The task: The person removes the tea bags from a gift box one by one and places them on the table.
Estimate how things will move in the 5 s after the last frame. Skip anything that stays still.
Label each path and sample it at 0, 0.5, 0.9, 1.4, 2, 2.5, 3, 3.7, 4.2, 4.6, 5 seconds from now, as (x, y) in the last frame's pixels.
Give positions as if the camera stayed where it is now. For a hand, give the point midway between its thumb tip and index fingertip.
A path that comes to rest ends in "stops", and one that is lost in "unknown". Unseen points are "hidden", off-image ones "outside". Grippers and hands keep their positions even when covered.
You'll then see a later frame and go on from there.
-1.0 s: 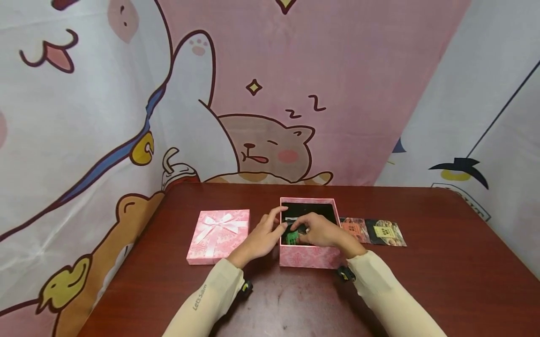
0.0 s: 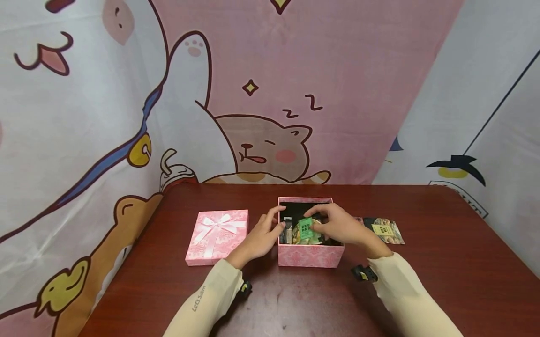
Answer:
green-label tea bag: (307, 230) (323, 227) (336, 226) (354, 225) (382, 225) (395, 226) (411, 227) (422, 231) (423, 233) (422, 233) (417, 236)
right hand: (313, 223) (331, 218) (344, 217) (362, 216) (389, 215) (404, 215) (419, 218) (430, 221) (431, 225) stops

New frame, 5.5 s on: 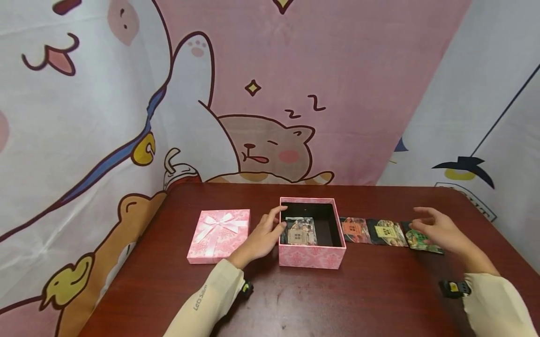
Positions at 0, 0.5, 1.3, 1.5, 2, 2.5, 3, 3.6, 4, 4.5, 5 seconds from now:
right hand: (421, 215) (396, 208) (348, 207) (333, 209) (316, 212) (309, 216) (307, 222) (307, 224) stops

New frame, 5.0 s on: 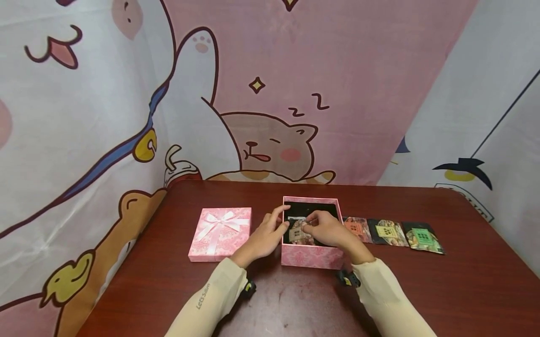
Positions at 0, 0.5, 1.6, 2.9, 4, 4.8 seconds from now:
beige-label tea bag: (300, 231) (299, 232) (297, 232) (306, 228) (314, 227) (320, 227)
right hand: (310, 225) (304, 226) (301, 228) (313, 223) (322, 221) (328, 223)

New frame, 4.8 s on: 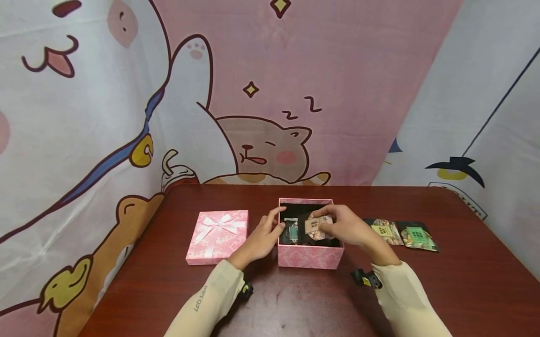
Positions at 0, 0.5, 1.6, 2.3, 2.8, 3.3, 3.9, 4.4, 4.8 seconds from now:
beige-label tea bag: (315, 227) (321, 228) (342, 230) (361, 233) (371, 240) (370, 246) (363, 252) (361, 254) (359, 254)
right hand: (322, 223) (329, 223) (353, 226) (370, 230) (380, 234) (379, 243) (371, 248) (367, 251) (364, 250)

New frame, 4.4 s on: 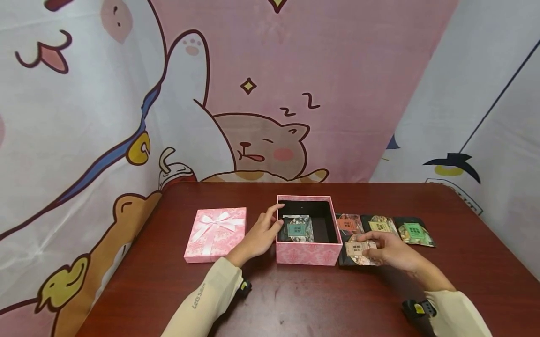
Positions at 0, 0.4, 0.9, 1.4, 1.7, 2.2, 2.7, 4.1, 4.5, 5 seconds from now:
right hand: (365, 247) (362, 246) (365, 243) (366, 245) (372, 246) (381, 248) (378, 240) (318, 220) (310, 222) (307, 223)

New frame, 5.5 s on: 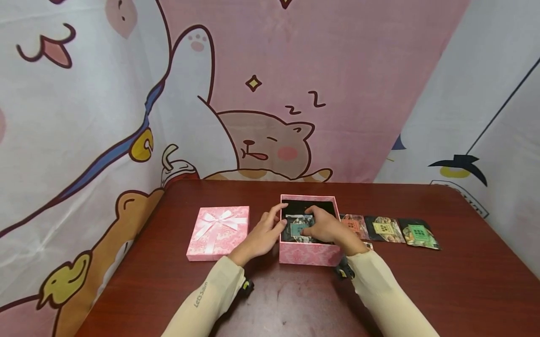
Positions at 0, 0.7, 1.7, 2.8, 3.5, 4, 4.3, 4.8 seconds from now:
teal-label tea bag: (299, 228) (297, 229) (295, 228) (305, 225) (318, 222) (331, 221) (341, 222) (369, 229)
right hand: (308, 223) (307, 220) (296, 227) (308, 224) (321, 220) (335, 220) (346, 222) (375, 228)

